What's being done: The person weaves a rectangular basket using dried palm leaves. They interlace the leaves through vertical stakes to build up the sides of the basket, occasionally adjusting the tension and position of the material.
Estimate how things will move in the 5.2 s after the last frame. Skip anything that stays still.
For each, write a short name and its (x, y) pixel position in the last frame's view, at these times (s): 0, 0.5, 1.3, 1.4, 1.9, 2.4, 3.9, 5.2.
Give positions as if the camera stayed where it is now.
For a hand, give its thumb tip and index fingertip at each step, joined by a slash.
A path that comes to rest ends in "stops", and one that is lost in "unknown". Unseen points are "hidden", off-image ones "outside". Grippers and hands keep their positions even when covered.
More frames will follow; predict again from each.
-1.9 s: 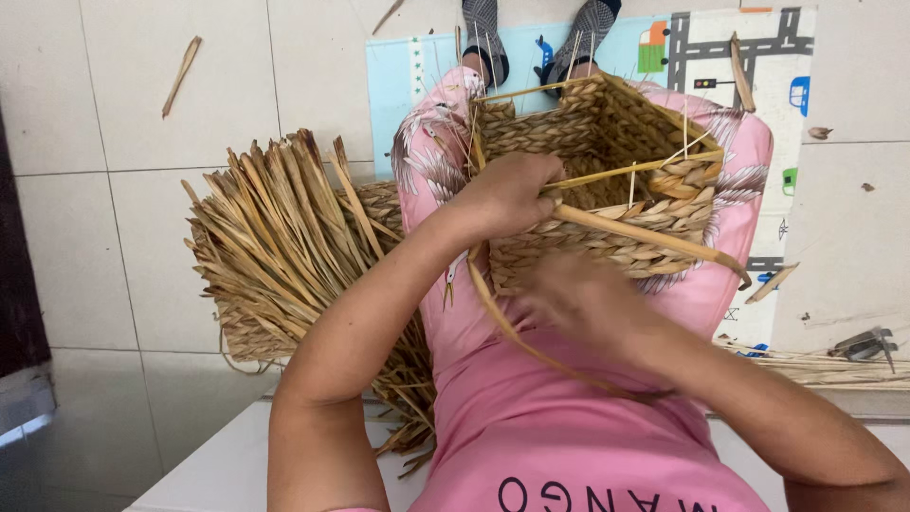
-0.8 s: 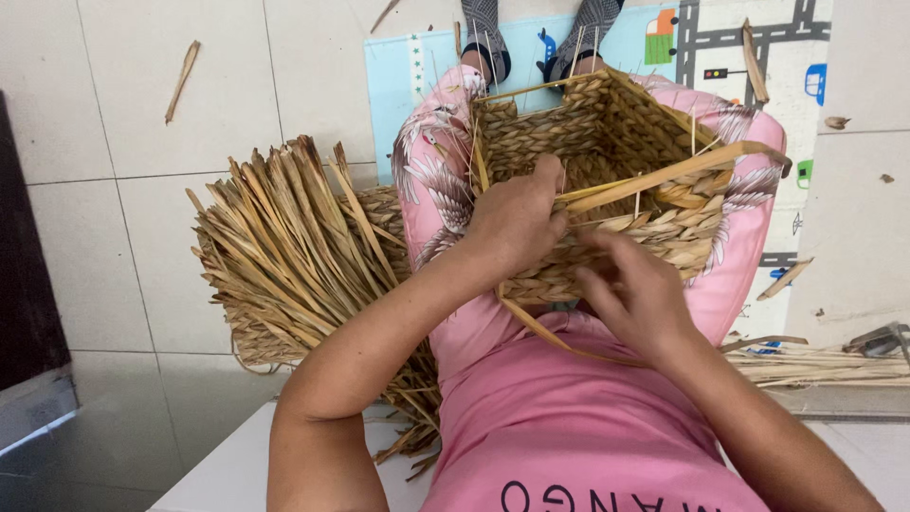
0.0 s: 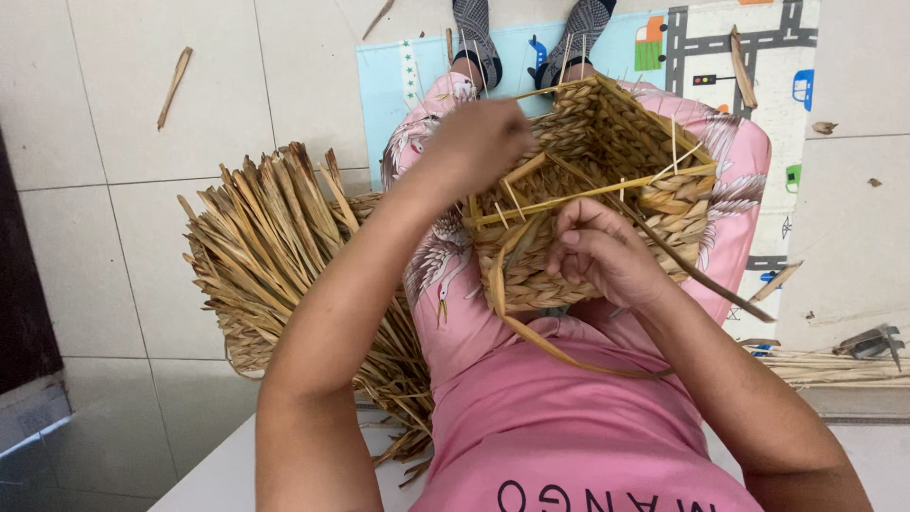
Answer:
dried palm leaf strip with dark tip: (633, 220) (627, 231) (657, 233) (657, 232) (663, 234) (696, 246) (517, 282) (535, 377)
long dried palm leaf strip: (540, 341) (540, 341) (540, 341) (540, 341) (540, 341) (540, 341) (574, 362) (581, 307)
left hand: (534, 141)/(523, 139) (523, 202)/(511, 200) (566, 168)/(546, 174) (559, 164)/(549, 173) (534, 145)/(546, 166) (539, 153)/(545, 131) (513, 270)/(516, 233) (512, 236)/(504, 195)
right hand: (570, 235)/(566, 231) (567, 247)/(561, 246) (548, 212)/(540, 214) (553, 202)/(542, 209) (526, 198)/(518, 195) (523, 226)/(523, 212) (532, 341)/(519, 302) (547, 208)/(532, 192)

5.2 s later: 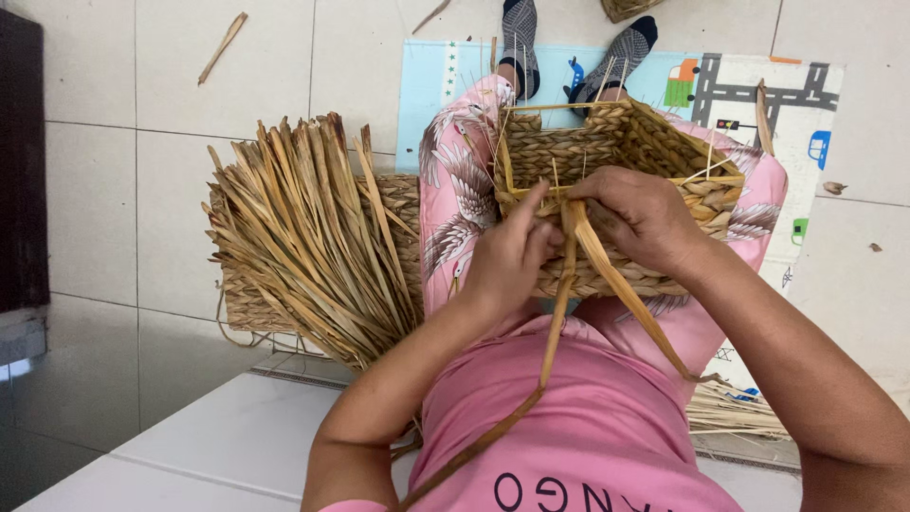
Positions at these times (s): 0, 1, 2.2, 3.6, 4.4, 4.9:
dried palm leaf strip with dark tip: (545, 373) (557, 355) (423, 205) (384, 287) (513, 206) (513, 214)
long dried palm leaf strip: (626, 292) (375, 303) (375, 285) hidden hidden (415, 204)
left hand: (543, 233)/(540, 193) (526, 219)/(516, 184) (516, 196)/(517, 193) (536, 224)/(521, 200) (502, 205)/(502, 197) (498, 230)/(500, 213)
right hand: (584, 209)/(573, 191) (568, 225)/(558, 200) (556, 203)/(565, 181) (556, 177)/(553, 173) (532, 211)/(526, 190) (536, 204)/(538, 196)

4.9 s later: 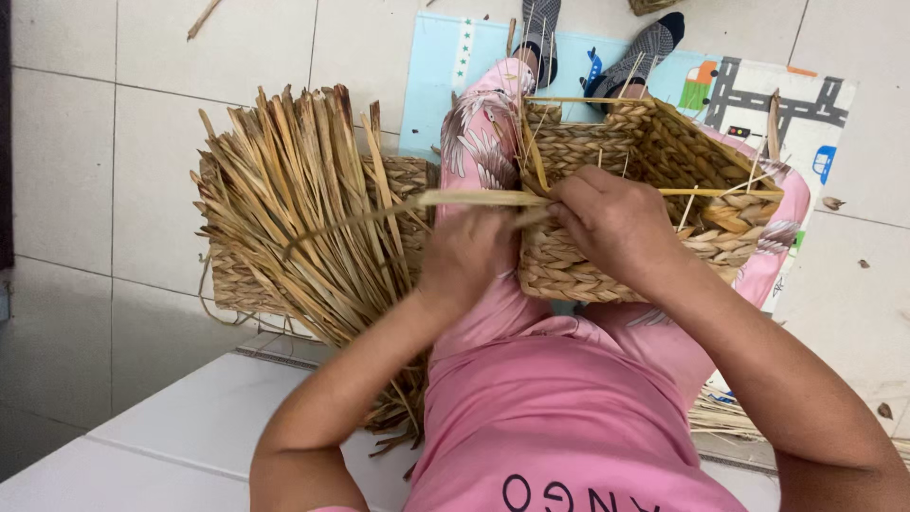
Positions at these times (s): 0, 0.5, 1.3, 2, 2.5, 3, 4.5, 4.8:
rectangular woven basket: (643, 202) (643, 200) (641, 197) (625, 193) (632, 195) stops
dried palm leaf strip with dark tip: (529, 218) hidden hidden hidden (495, 285) stops
long dried palm leaf strip: (427, 201) (477, 288) (455, 324) (470, 338) (511, 353) (511, 353) (470, 188) (488, 198)
left hand: (512, 232)/(515, 215) (552, 205)/(557, 193) (550, 230)/(539, 214) (548, 214)/(542, 205) (531, 203)/(531, 191) (528, 207)/(524, 192) (418, 187)/(419, 188) (453, 194)/(454, 189)
right hand: (556, 209)/(559, 202) (567, 209)/(572, 202) (563, 227)/(565, 221) (566, 204)/(552, 203) (561, 196)/(557, 202) (543, 200)/(555, 207) (573, 176)/(555, 183) (577, 163)/(559, 161)

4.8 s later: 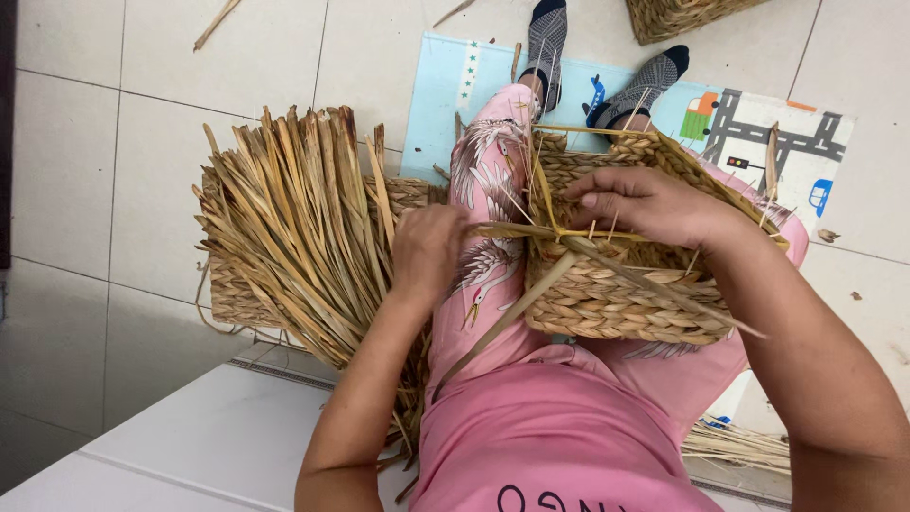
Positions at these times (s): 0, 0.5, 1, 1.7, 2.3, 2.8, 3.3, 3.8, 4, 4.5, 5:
rectangular woven basket: (640, 239) (646, 234) (646, 236) (649, 236) (648, 236) (655, 234) (666, 253) (644, 274) (631, 224) (617, 225) (604, 225)
dried palm leaf strip with dark tip: (505, 319) (505, 319) (505, 319) (505, 319) (539, 239) (521, 223) (528, 198) (563, 329) (610, 309) (647, 244) (688, 296)
long dried palm leaf strip: (498, 228) (495, 217) (428, 222) (401, 189) (392, 214) (389, 235) (579, 290) (608, 442) (607, 401) (597, 359) (614, 343)
left hand: (463, 222)/(464, 216) (480, 203)/(471, 204) (340, 205)/(348, 217) (537, 240)/(540, 238) (528, 245)/(523, 240) (524, 225)/(521, 210) (552, 288)/(548, 279) (472, 151)/(479, 147) (474, 173)/(461, 156) (516, 198)/(470, 155) (711, 275)/(741, 249)
right hand: (588, 201)/(570, 197) (588, 204)/(563, 196) (587, 206)/(560, 195) (593, 197)/(567, 189) (611, 204)/(564, 194) (539, 245)/(561, 231) (614, 258)/(632, 272) (744, 380)/(745, 362) (768, 311)/(771, 298) (745, 271)/(751, 259) (746, 278)/(755, 263)

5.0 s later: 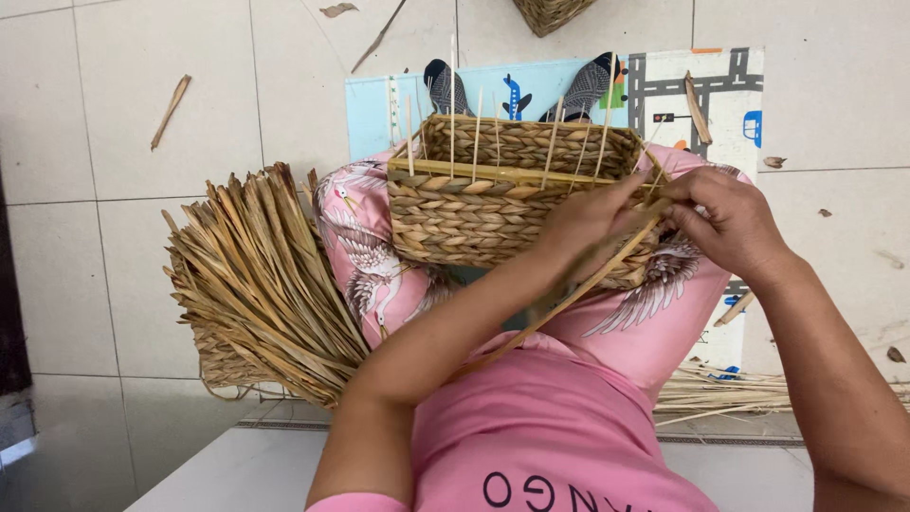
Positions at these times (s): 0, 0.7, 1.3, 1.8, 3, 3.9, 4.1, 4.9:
dried palm leaf strip with dark tip: (611, 242) (621, 200) (518, 220) hidden (554, 246) (551, 130) (571, 153) (572, 187)
long dried palm leaf strip: (562, 306) (574, 276) (587, 353) (419, 228) (392, 236) (403, 229) (400, 235) (421, 259)
left hand: (627, 216)/(645, 185) (591, 209)/(604, 195) (674, 272)/(654, 262) (570, 180)/(564, 175) (583, 190)/(582, 170) (578, 185)/(579, 173) (586, 174)/(585, 158) (537, 204)/(539, 191)
right hand: (669, 211)/(670, 195) (639, 183)/(640, 177) (634, 176)/(630, 180) (634, 171)/(633, 179) (619, 192)/(612, 180) (599, 178)/(605, 169) (611, 185)/(614, 177) (596, 161)/(600, 159)

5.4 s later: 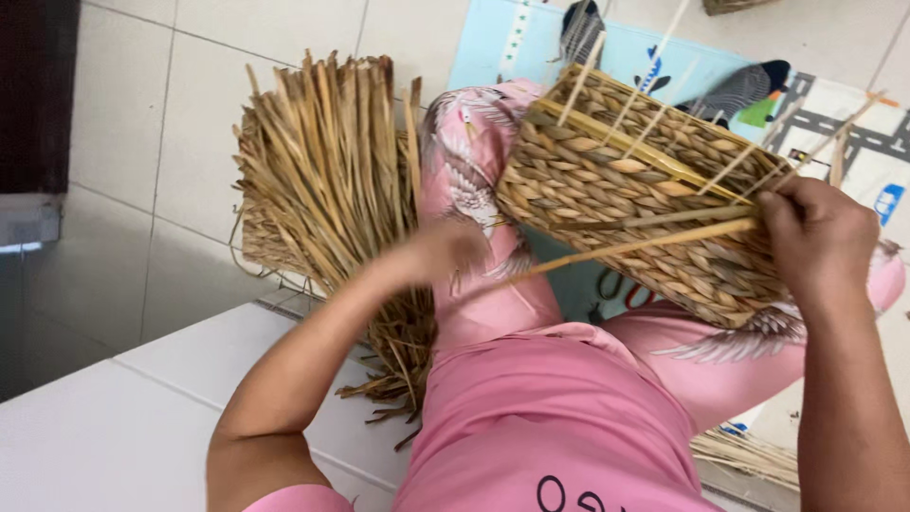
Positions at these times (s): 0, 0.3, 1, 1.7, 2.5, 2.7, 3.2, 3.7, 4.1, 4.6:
rectangular woven basket: (651, 192) (655, 186) (654, 186) (658, 184) (657, 187) (657, 186) (660, 187) (648, 193) (650, 187) (674, 188)
dried palm leaf strip with dark tip: (661, 219) (663, 207) (666, 197) (670, 197) (666, 203) (664, 201) (667, 202) (648, 203) (637, 200) (701, 224)
long dried palm leaf strip: (597, 253) (577, 244) (570, 244) (573, 243) (574, 250) (572, 249) (574, 247) (563, 249) (562, 246) (642, 234)
golden dried palm leaf strip: hidden hidden hidden hidden hidden (330, 172) (324, 141) (487, 164) (527, 152) (646, 206)
left hand: (474, 256)/(481, 257) (315, 167)/(315, 164) (325, 178)/(316, 174) (326, 167)/(310, 166) (330, 172)/(332, 173) (343, 171)/(342, 172) (333, 154)/(335, 153) (430, 101)/(438, 100) (502, 171)/(504, 151) (591, 201)/(617, 178)
right hand: (768, 194)/(778, 194) (820, 215)/(837, 192) (768, 212)/(770, 211) (758, 226)/(755, 225) (751, 222)/(752, 221) (747, 225)/(746, 223) (752, 223)/(754, 224) (747, 208)/(742, 215) (730, 204)/(739, 193) (850, 230)/(839, 238)

